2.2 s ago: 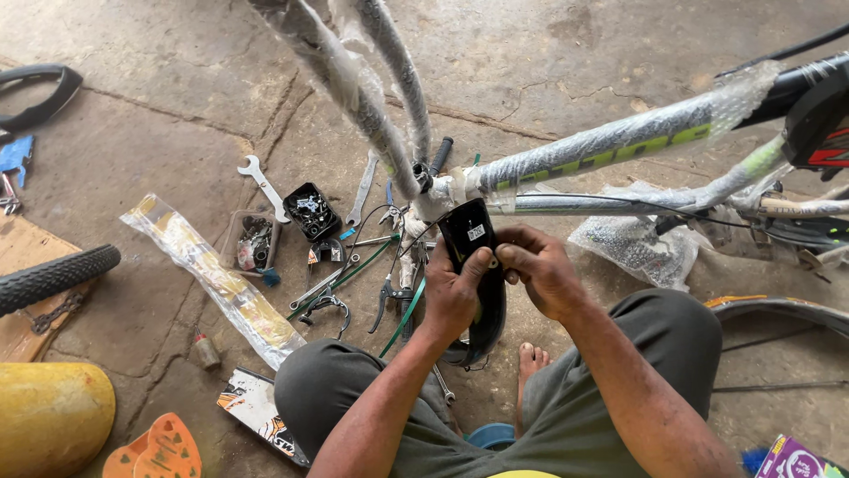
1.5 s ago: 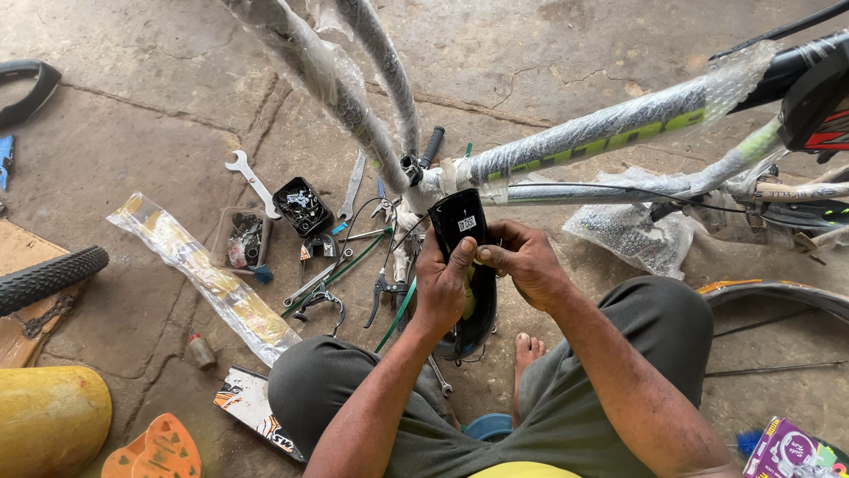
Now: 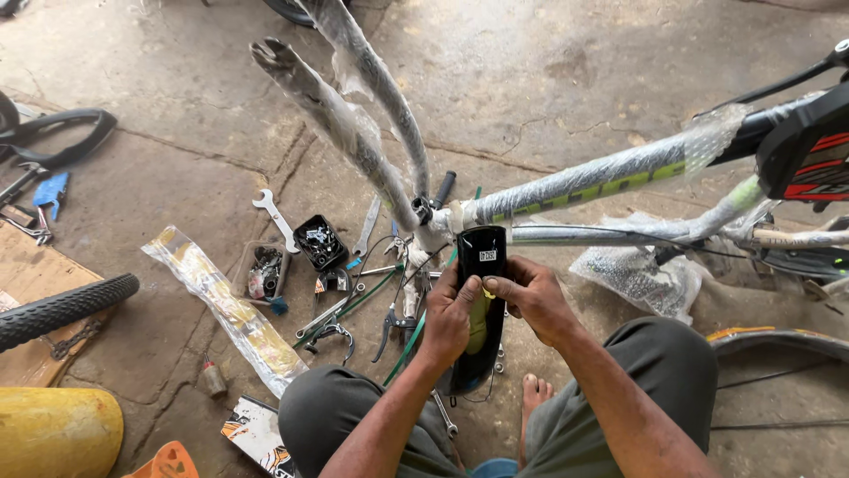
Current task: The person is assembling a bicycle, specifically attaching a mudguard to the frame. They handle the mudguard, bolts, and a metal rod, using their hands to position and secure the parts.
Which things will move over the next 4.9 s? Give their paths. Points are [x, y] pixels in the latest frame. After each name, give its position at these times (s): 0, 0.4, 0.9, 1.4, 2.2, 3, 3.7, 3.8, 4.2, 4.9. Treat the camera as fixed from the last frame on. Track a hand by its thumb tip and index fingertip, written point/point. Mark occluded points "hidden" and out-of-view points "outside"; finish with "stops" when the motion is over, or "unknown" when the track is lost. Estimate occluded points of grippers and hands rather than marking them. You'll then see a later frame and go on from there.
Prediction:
black curved mudguard: [482, 312] [491, 310] [459, 295] [466, 260] [449, 348] [472, 363] [521, 386] [518, 386] [492, 371] [482, 373]
left hand: [475, 277]/[477, 251] [473, 274]/[487, 268] [455, 266]/[434, 239] [472, 279]/[449, 242] [427, 253]/[398, 223] [399, 245]/[397, 221] [478, 306]/[483, 286] [475, 306]/[480, 286] [453, 306]/[458, 282] [445, 312]/[450, 288]
right hand: [490, 282]/[486, 274] [503, 278]/[497, 269] [491, 258]/[476, 266] [488, 269]/[470, 270] [527, 253]/[506, 250] [414, 227]/[408, 219] [488, 291]/[489, 282] [484, 290]/[487, 281] [463, 284]/[464, 277] [452, 289]/[456, 279]

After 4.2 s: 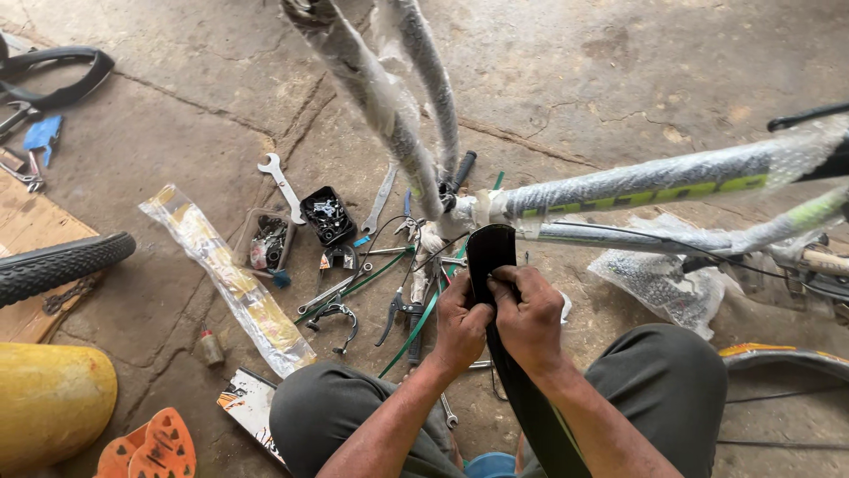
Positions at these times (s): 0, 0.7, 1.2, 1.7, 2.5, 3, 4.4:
black curved mudguard: [521, 378] [510, 379] [508, 380] [491, 377] [444, 373] [454, 379] [481, 378]
left hand: [483, 304]/[490, 279] [474, 310]/[481, 285] [478, 310]/[483, 290] [456, 283]/[461, 281] [395, 273]/[405, 278] [401, 278]/[409, 269] [432, 272]/[438, 265]
right hand: [496, 282]/[498, 274] [485, 287]/[490, 277] [485, 291]/[491, 280] [475, 290]/[477, 279] [414, 284]/[410, 274] [421, 281]/[419, 271] [453, 272]/[451, 261]

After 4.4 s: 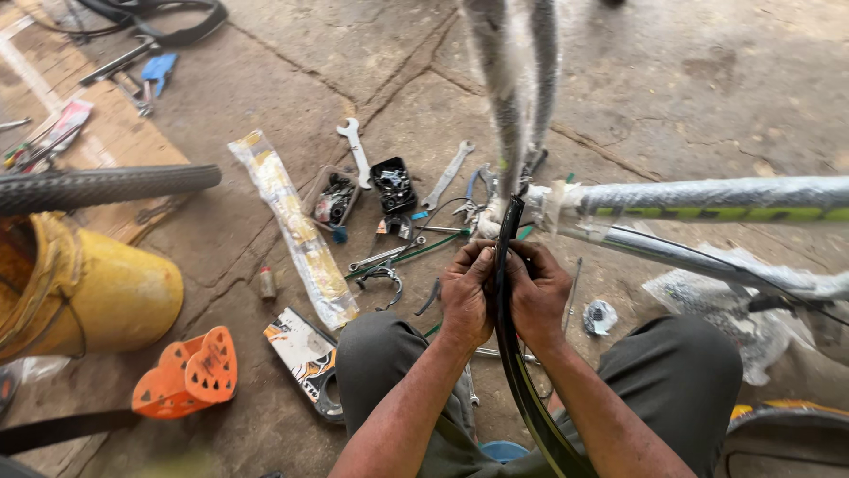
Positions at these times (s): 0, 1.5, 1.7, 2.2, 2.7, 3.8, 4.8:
black curved mudguard: [513, 361] [561, 368] [560, 370] [565, 379] [566, 382] [540, 371] [563, 422]
left hand: [486, 251]/[493, 245] [551, 264]/[558, 260] [548, 261]/[554, 262] [553, 263]/[565, 266] [552, 266]/[564, 271] [530, 268]/[540, 280] [553, 302]/[561, 289]
right hand: [506, 254]/[507, 243] [588, 273]/[587, 264] [587, 275]/[588, 266] [596, 284]/[601, 272] [587, 284]/[593, 273] [557, 290]/[562, 280] [595, 296]/[597, 280]

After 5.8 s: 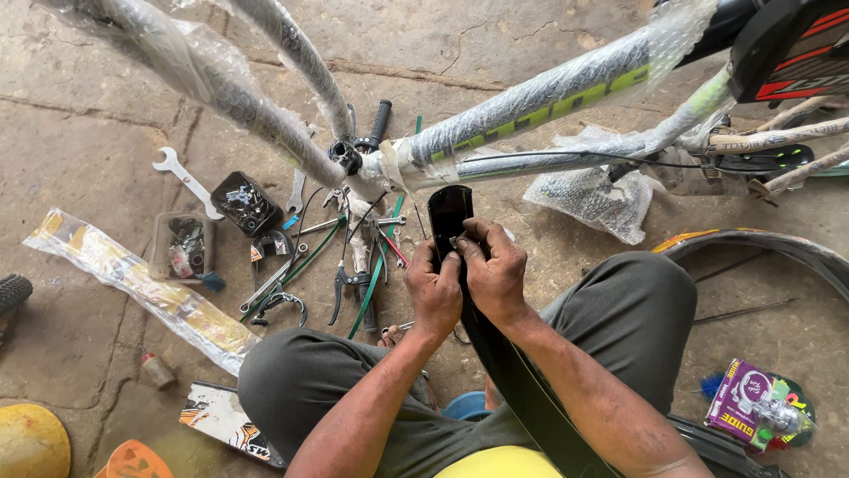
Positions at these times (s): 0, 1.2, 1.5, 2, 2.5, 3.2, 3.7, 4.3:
black curved mudguard: [504, 361] [479, 337] [476, 332] [473, 325] [470, 318] [398, 324] [396, 343] [413, 336]
left hand: [452, 252]/[450, 245] [407, 212]/[409, 216] [406, 213]/[406, 214] [400, 215]/[399, 213] [388, 203]/[403, 211] [415, 190]/[423, 211] [388, 240]/[403, 249] [393, 243]/[408, 247]
right hand: [464, 240]/[466, 226] [434, 213]/[431, 223] [417, 206]/[407, 200] [409, 213]/[400, 211] [396, 195]/[390, 195] [420, 192]/[426, 193] [413, 231]/[401, 232] [419, 236]/[412, 235]

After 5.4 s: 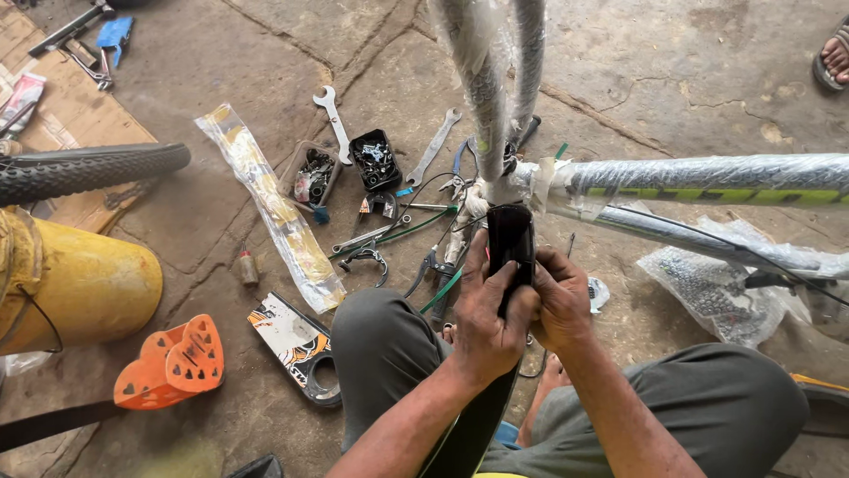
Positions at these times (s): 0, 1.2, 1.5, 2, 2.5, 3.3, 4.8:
black curved mudguard: [497, 365] [492, 340] [490, 340] [499, 346] [502, 350] [491, 357] [487, 348]
small silver metal bracket: hidden [506, 277] [505, 275] [519, 278] [516, 274] [511, 268] [513, 261]
left hand: [532, 297]/[511, 262] [484, 277]/[502, 285] [493, 275]/[504, 278] [496, 277]/[503, 281] [505, 282]/[509, 286] [479, 270]/[483, 260] [493, 277]/[496, 278]
right hand: [537, 266]/[528, 257] [517, 267]/[510, 265] [516, 268]/[510, 267] [520, 273]/[512, 270] [526, 276]/[513, 248] [517, 275]/[508, 249] [513, 272]/[509, 247]

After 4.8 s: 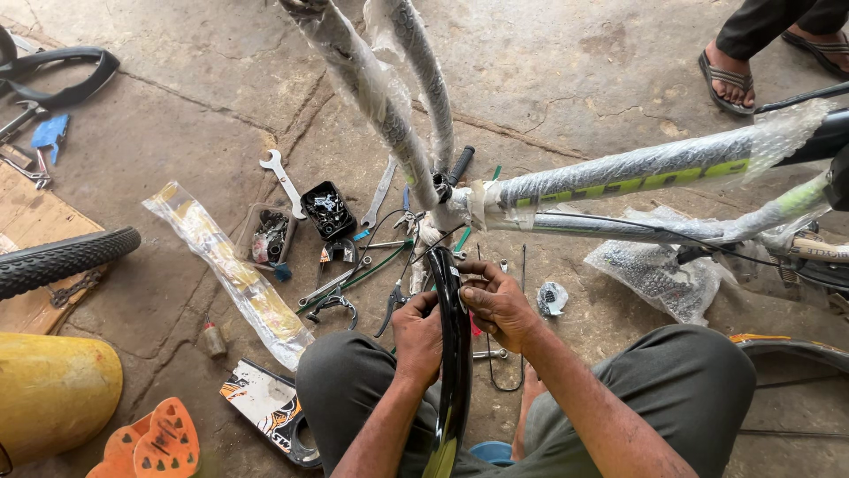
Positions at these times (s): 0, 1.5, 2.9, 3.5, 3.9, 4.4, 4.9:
left hand: [449, 297]/[454, 297] [466, 308]/[470, 308] [470, 311]/[473, 314] stops
right hand: [465, 289]/[461, 267] [468, 297]/[466, 294] [470, 292]/[484, 306] [466, 295]/[474, 299] [466, 294]/[479, 302] [475, 290]/[471, 271] [475, 288]/[469, 266]

